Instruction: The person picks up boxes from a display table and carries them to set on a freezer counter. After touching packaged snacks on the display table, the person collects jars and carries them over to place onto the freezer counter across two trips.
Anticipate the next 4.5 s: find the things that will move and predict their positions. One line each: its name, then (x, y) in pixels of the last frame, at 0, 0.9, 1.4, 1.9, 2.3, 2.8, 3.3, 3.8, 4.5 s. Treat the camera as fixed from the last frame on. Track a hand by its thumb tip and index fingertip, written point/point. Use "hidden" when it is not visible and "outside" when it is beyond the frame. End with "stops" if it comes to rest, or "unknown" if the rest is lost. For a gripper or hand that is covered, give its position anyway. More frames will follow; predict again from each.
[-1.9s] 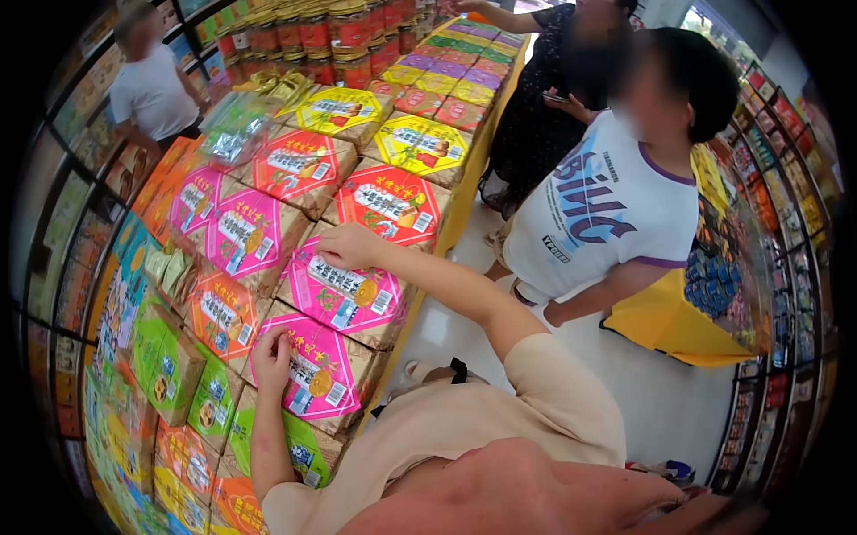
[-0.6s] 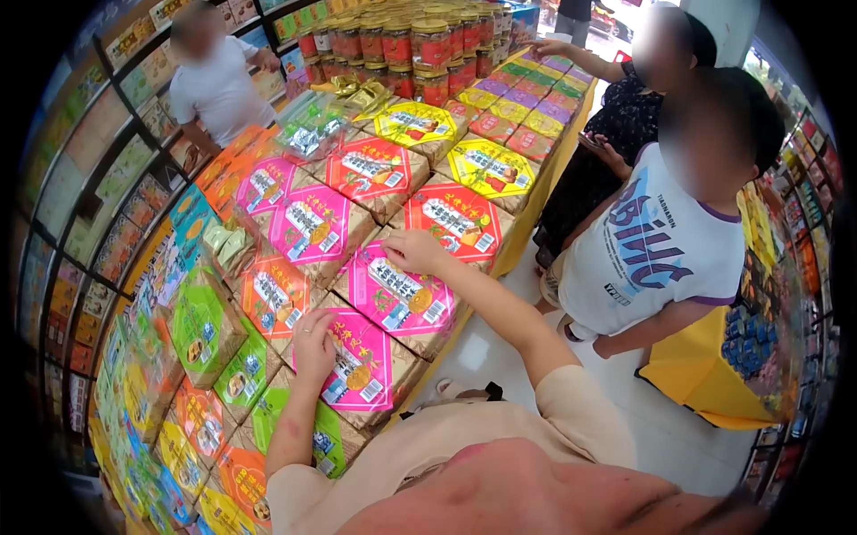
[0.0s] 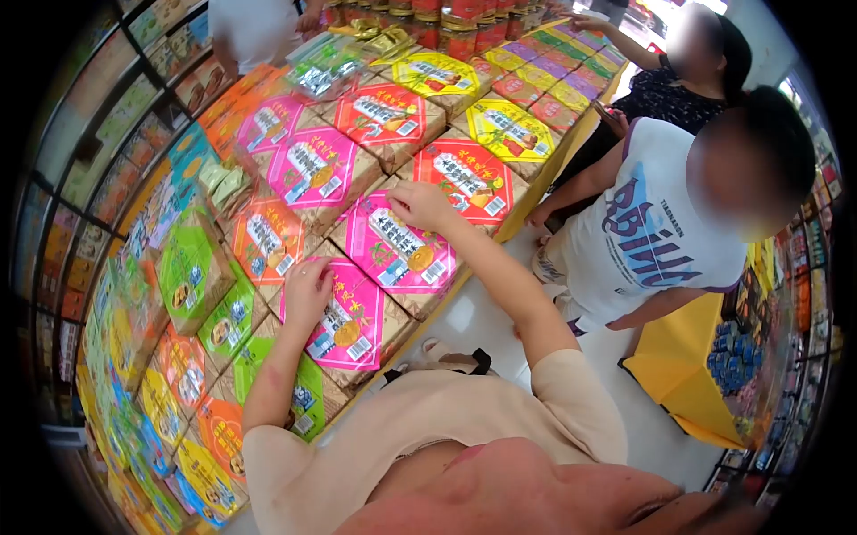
left hand: (329, 274)/(327, 262) (359, 299)/(358, 283) (356, 296)/(362, 281) (348, 298)/(355, 283) (364, 286)/(367, 271) (457, 138)/(445, 99) (466, 137)/(482, 122) (512, 122)/(511, 118) (504, 127)/(507, 124)
right hand: (393, 206)/(393, 203) (395, 202)/(394, 199) (394, 203)/(393, 199) (393, 201)/(393, 197) (402, 209)/(399, 203) (535, 83)/(539, 70) (513, 78)/(520, 57) (490, 44)/(492, 24) (505, 40)/(516, 28)

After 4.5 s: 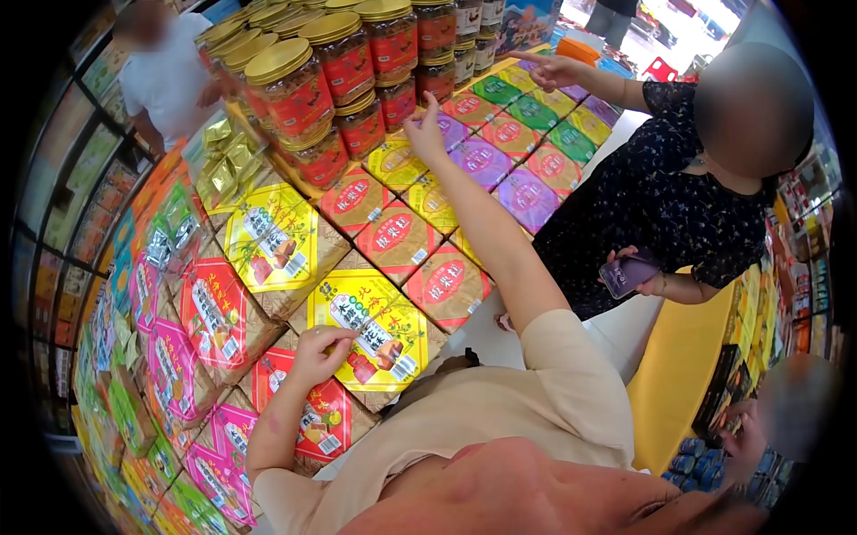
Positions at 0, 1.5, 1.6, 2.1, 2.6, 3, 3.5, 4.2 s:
left hand: (347, 342)/(352, 336) (348, 339)/(353, 335) (349, 340)/(353, 335) (349, 342)/(355, 337) (356, 351)/(363, 348) (349, 353)/(355, 350) (348, 354)/(354, 350) (378, 317)/(383, 308)
right hand: (406, 122)/(429, 93) (397, 130)/(405, 110) (398, 130)/(404, 109) (397, 130)/(400, 115) (379, 140)/(375, 128) (392, 272)/(387, 255) (398, 271)/(393, 257) (439, 185)/(432, 173)

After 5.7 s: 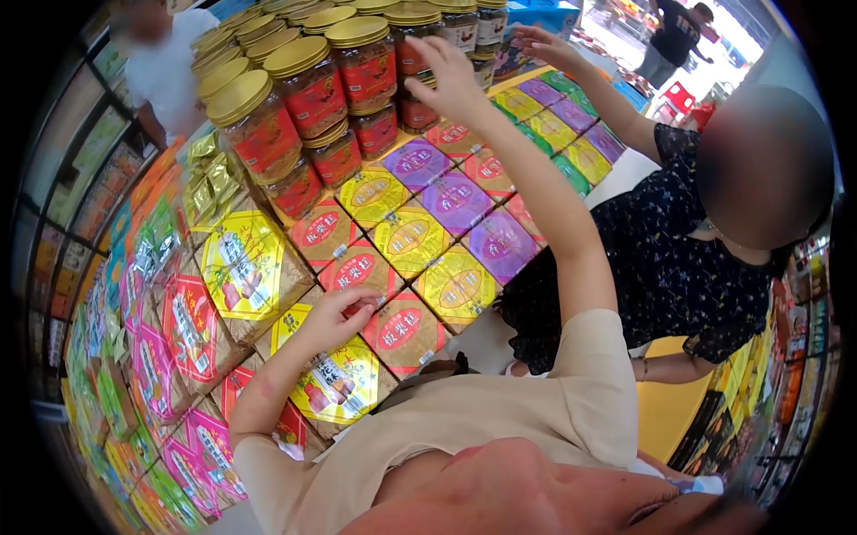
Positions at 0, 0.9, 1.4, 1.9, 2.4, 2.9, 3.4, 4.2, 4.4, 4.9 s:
gold-lidded jar with red label: (364, 63) (365, 66) (372, 75) (370, 62) (374, 67) (376, 193) (338, 213) stops
gold-lidded jar with orange-red label: (414, 35) (414, 35) (414, 35) (414, 35) (414, 35) (414, 35) (389, 58) (393, 163) (395, 166) (391, 173)
gold-lidded jar with white label: (459, 25) (459, 25) (459, 25) (459, 25) (459, 25) (459, 25) (459, 25) (459, 25) (422, 36) (458, 44)
left hand: (372, 308)/(378, 295) (330, 73)/(328, 38) (341, 66)/(340, 30) (357, 118)/(359, 95) (358, 175)/(362, 156) (394, 217)/(342, 171) (359, 233)/(298, 198) (406, 165)/(395, 139) (408, 170)/(397, 143) (284, 125)/(283, 116)
right hand: (410, 82)/(412, 39) (379, 60)/(358, 22) (357, 57)/(355, 21) (374, 36)/(374, 11) (384, 65)/(363, 24) (408, 177)/(382, 150) (375, 49)/(390, 23) (418, 132)/(413, 105) (409, 22)/outside (459, 43)/(475, 20)

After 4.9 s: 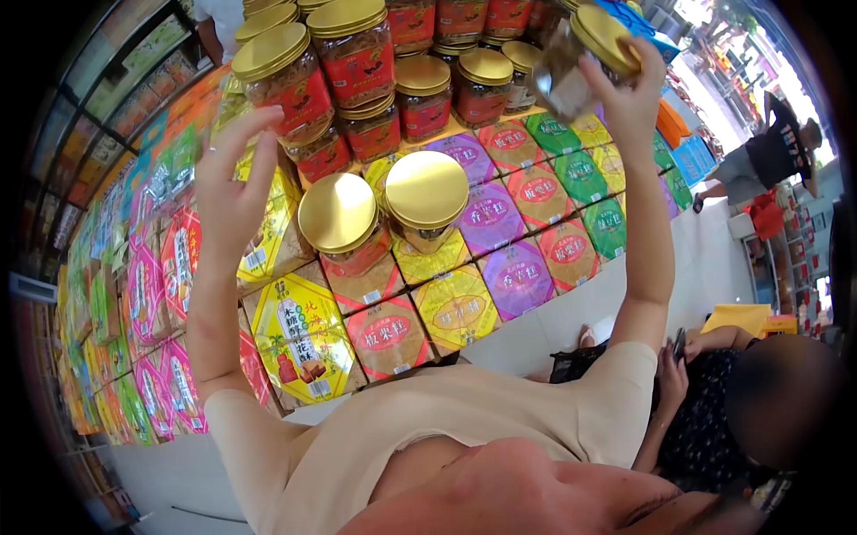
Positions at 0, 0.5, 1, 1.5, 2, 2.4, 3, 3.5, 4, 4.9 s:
gold-lidded jar with white label: (584, 64) (504, 193) (511, 194) stops
gold-lidded jar with red label: (355, 53) (355, 53) (354, 58) (220, 195) (283, 310) (327, 307) (355, 313) (348, 315) (348, 315) (360, 321)
gold-lidded jar with orange-red label: (482, 87) (482, 87) (482, 87) (482, 87) (481, 85) (530, 228) (433, 295) (433, 295) (433, 295) (431, 279)
gold-lidded jar with white label: (574, 39) (574, 39) (574, 39) (574, 39) (574, 39) (574, 39) (574, 39) (587, 34) (533, 261) (506, 253)
left hand: (270, 134)/(274, 116) (277, 195)/(281, 178) (270, 224)/(271, 198) (275, 267)/(125, 180) (311, 341)/(232, 304) (352, 351)/(274, 290) (368, 365)/(291, 293) (305, 373)/(238, 351) (256, 292)/(264, 258) (389, 362)/(369, 326)
right hand: (586, 64)/(622, 40) (521, 203)/(548, 159) (355, 54)/outside (409, 131)/(356, 44) (489, 99)/(471, 43) (551, 303)/(550, 134) (576, 119)/(607, 63) (580, 40)/(631, 18) (513, 312)/(580, 254) (504, 311)/(501, 256)

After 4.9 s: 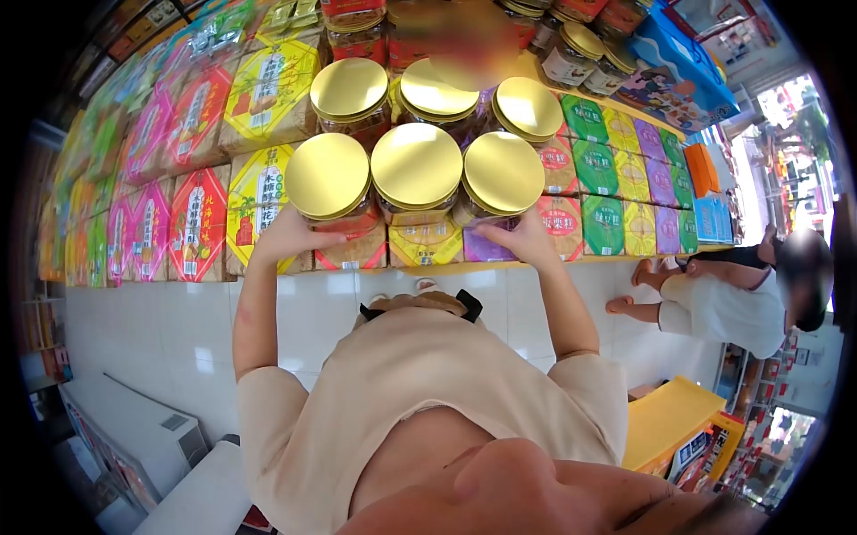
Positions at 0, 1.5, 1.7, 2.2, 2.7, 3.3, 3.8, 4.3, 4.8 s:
gold-lidded jar with red label: (333, 186) (105, 412) (93, 410) (73, 404) (58, 383) (55, 404) (68, 412) stops
gold-lidded jar with orange-red label: (416, 175) (103, 380) (87, 382) (68, 382) (54, 366) (52, 392) (67, 407) stops
gold-lidded jar with white label: (498, 182) (104, 349) (82, 356) (63, 362) (51, 350) (48, 379) (64, 399) stops
left hand: (345, 242)/(340, 202) (121, 415)/(113, 405) (104, 410)/(98, 406) (80, 403)/(77, 400) (64, 382)/(62, 381) (58, 399)/(58, 402) (69, 406)/(71, 410) (78, 402)/(81, 410) (65, 405)/(67, 408)
right hand: (477, 236)/(493, 186) (117, 370)/(108, 354) (90, 371)/(84, 359) (69, 372)/(65, 363) (55, 357)/(53, 352) (51, 380)/(49, 378) (64, 396)/(64, 398) (70, 396)/(71, 400) (71, 392)/(71, 398)

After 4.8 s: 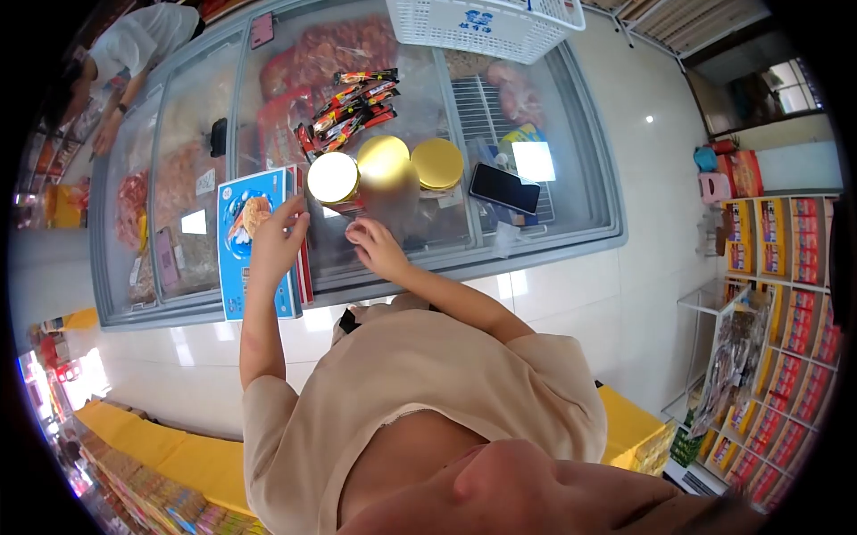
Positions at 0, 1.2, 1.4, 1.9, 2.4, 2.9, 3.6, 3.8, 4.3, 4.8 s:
left hand: (304, 217)/(298, 199) (216, 360)/(210, 350) (219, 421)/(219, 417) (168, 442)/(168, 437) (202, 450)/(204, 448) (96, 437)/(97, 435) (98, 471)/(103, 481) (98, 473)/(104, 486) (100, 476)/(105, 484) (94, 474)/(97, 478)
right hand: (357, 259)/(351, 234) (251, 365)/(241, 371) (198, 402)/(192, 408) (142, 395)/(142, 398) (107, 425)/(107, 426) (107, 354)/(108, 355) (87, 450)/(87, 451) (90, 462)/(88, 463) (97, 472)/(100, 478) (95, 475)/(98, 482)

